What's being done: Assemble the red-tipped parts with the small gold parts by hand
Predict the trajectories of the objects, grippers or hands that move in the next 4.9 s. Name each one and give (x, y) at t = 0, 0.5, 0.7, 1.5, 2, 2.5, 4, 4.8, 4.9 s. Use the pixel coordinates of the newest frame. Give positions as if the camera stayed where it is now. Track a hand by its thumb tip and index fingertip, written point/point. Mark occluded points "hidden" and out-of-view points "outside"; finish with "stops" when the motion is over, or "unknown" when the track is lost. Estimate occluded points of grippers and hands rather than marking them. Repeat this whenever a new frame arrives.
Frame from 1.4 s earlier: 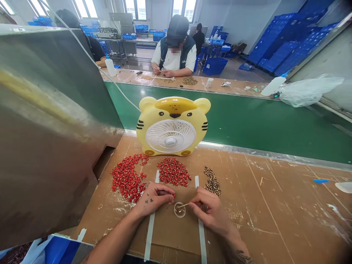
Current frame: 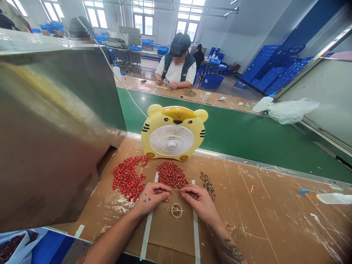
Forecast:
small red-tipped part: (170, 194) (172, 192) (171, 191) (171, 194) (172, 196) (181, 181) hidden hidden hidden
small gold part: (181, 192) (174, 191) (173, 191) (172, 194) (173, 196) hidden hidden hidden hidden
small red-tipped part: hidden hidden hidden hidden hidden hidden (165, 183) (170, 188) (171, 189)
left hand: (172, 196)/(172, 193) (171, 194)/(174, 193) (171, 194)/(174, 193) (170, 196)/(172, 196) (171, 197)/(175, 196) (147, 185)/(151, 187) (167, 181)/(165, 181) (171, 190)/(171, 186) (172, 191)/(171, 187)
right hand: (182, 193)/(180, 192) (175, 192)/(173, 193) (175, 192)/(172, 193) (174, 195)/(171, 196) (174, 196)/(172, 199) (183, 181)/(180, 181) (181, 207)/(180, 213) stops

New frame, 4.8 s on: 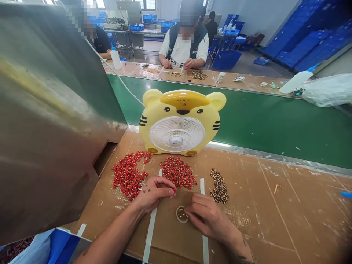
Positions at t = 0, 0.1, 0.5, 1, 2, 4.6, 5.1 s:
thin wooden glue stick: (185, 213) (185, 217) (188, 208) (189, 198) (184, 214) stops
small red-tipped part: (174, 191) (175, 192) (177, 195) (179, 197) (179, 195) (183, 190) (182, 192)
left hand: (175, 193)/(175, 188) (176, 194)/(175, 189) (179, 197)/(178, 192) (181, 198)/(181, 195) (179, 196)/(180, 193) (183, 196)/(185, 196) (181, 194)/(185, 195)
right hand: (188, 212)/(188, 219) (188, 212)/(188, 220) (195, 208)/(195, 214) (197, 199)/(194, 203) (214, 190)/(210, 191) (189, 197)/(187, 192) (188, 196)/(186, 193)

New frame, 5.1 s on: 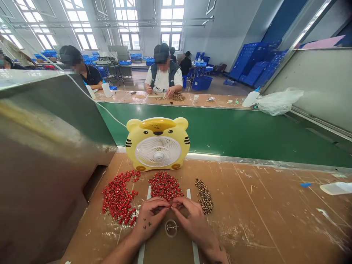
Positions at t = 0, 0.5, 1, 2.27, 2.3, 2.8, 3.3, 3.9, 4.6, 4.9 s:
thin wooden glue stick: (172, 227) (172, 227) (172, 227) (174, 228) (174, 227) (173, 230) (172, 228) (172, 228) (174, 229) (176, 211)
left hand: (168, 208)/(172, 208) (168, 209)/(172, 209) (169, 209)/(170, 211) (131, 195)/(135, 198) (132, 195)/(134, 198) (136, 196)/(140, 200) (142, 196)/(146, 202) (164, 209)/(165, 206) (166, 210)/(166, 206) (168, 212)/(168, 209)
right hand: (175, 208)/(173, 206) (174, 209)/(172, 207) (171, 209)/(171, 210) (174, 229)/(176, 231) (174, 228)/(176, 231) (174, 229)/(174, 232) (173, 228)/(173, 232) (174, 225)/(176, 232) (177, 226)/(178, 232) (183, 209)/(182, 215)

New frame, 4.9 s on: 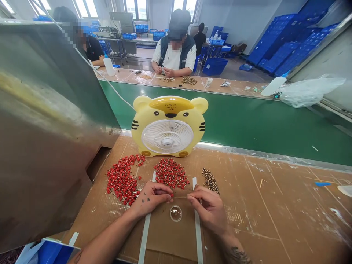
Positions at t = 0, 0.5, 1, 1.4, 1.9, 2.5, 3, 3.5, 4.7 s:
thin wooden glue stick: (181, 197) (180, 197) (176, 212) stops
small gold part: hidden hidden hidden hidden (199, 183) (177, 192) (174, 193) (173, 193) hidden
right hand: (190, 196)/(189, 202) (187, 194)/(188, 201) (207, 184)/(203, 185) (206, 184)/(202, 184) (200, 183)/(198, 185) (178, 192)/(176, 191) (175, 193)/(173, 193) (173, 193)/(172, 196) (177, 206)/(176, 208)

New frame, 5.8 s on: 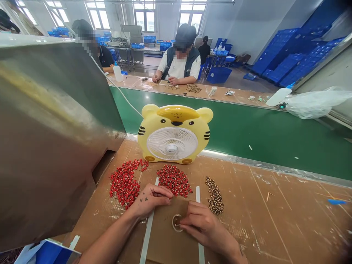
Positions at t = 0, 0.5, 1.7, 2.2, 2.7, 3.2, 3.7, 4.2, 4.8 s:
thin wooden glue stick: (179, 224) (178, 224) (181, 218) (180, 220) (185, 207) (183, 207) (178, 221) stops
small red-tipped part: (171, 199) (172, 207) (173, 205) (174, 204) (175, 206) (175, 204) (174, 204) (174, 204) (176, 199)
left hand: (171, 203)/(172, 198) (173, 210)/(173, 203) (173, 208)/(174, 202) (175, 207)/(175, 203) (178, 209)/(177, 206) (177, 208)/(177, 205) (177, 207)/(175, 203) (175, 206)/(175, 202) (177, 201)/(177, 198)
right hand: (181, 224)/(179, 227) (180, 222)/(179, 227) (181, 220)/(181, 223) (180, 220)/(181, 224) (193, 207)/(191, 210) (190, 207)/(192, 216) (194, 201)/(197, 207) (211, 190)/(208, 192) (183, 198)/(181, 197)

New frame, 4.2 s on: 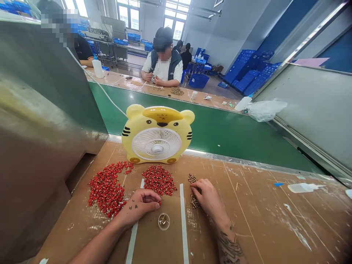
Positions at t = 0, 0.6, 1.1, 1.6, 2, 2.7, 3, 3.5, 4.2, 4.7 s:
small red-tipped part: (160, 203) (161, 198) (161, 199) (161, 200) (160, 194) hidden hidden hidden hidden hidden
small red-tipped part: hidden hidden hidden hidden hidden hidden hidden hidden (149, 190) (155, 217)
left hand: (161, 205)/(161, 201) (163, 200)/(162, 198) (163, 201)/(163, 199) (161, 202)/(162, 202) (159, 194)/(160, 193) (123, 188)/(128, 189) (124, 187)/(129, 191) unknown
right hand: (193, 186)/(190, 188) (168, 197)/(167, 195) (163, 200)/(162, 200) (163, 200)/(162, 203) (165, 197)/(163, 196) (165, 212)/(164, 214) (164, 222)/(165, 225) (165, 223)/(164, 227) (165, 221)/(165, 226) (168, 217)/(168, 222)

